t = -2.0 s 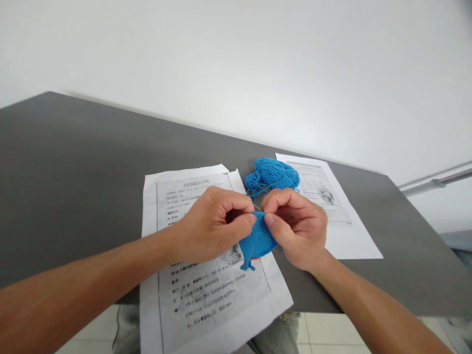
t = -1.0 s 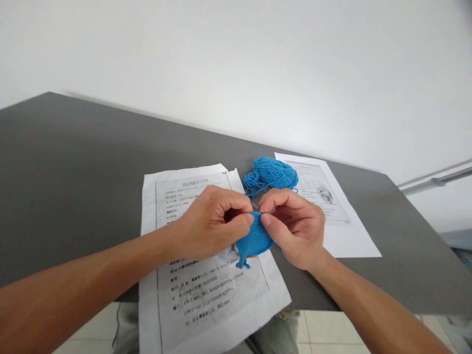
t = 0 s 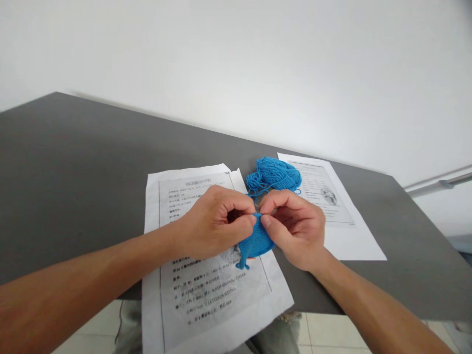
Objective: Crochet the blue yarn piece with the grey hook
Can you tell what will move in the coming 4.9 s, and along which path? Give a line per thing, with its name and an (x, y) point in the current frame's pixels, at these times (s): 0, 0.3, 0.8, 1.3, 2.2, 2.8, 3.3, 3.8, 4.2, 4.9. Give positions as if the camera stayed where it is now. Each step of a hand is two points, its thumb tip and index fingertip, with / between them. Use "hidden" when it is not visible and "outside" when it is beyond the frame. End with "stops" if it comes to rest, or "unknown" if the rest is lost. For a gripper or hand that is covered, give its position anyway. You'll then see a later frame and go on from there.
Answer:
blue crocheted yarn piece: (256, 237) (256, 238) (257, 241) (256, 239) (261, 227) (258, 231) (258, 232) stops
right hand: (260, 216)/(264, 221) (261, 216)/(265, 221) (261, 218)/(267, 224) (259, 219)/(264, 222) (267, 210)/(271, 213) (264, 213)/(269, 216) (263, 214)/(268, 219) (264, 215)/(269, 221) (262, 216)/(266, 220) (261, 218)/(265, 221)

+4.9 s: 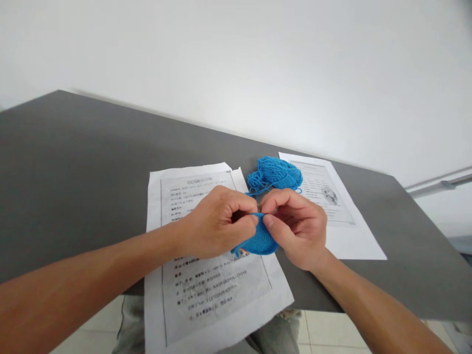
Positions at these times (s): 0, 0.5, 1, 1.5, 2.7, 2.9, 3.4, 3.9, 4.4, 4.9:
left hand: (253, 220)/(235, 232) (254, 221)/(235, 232) (252, 218)/(236, 232) (256, 218)/(237, 232) (252, 216)/(241, 235) (252, 216)/(240, 235) (252, 216)/(242, 238) (252, 217)/(239, 236) (252, 219)/(234, 231) (254, 220)/(236, 233)

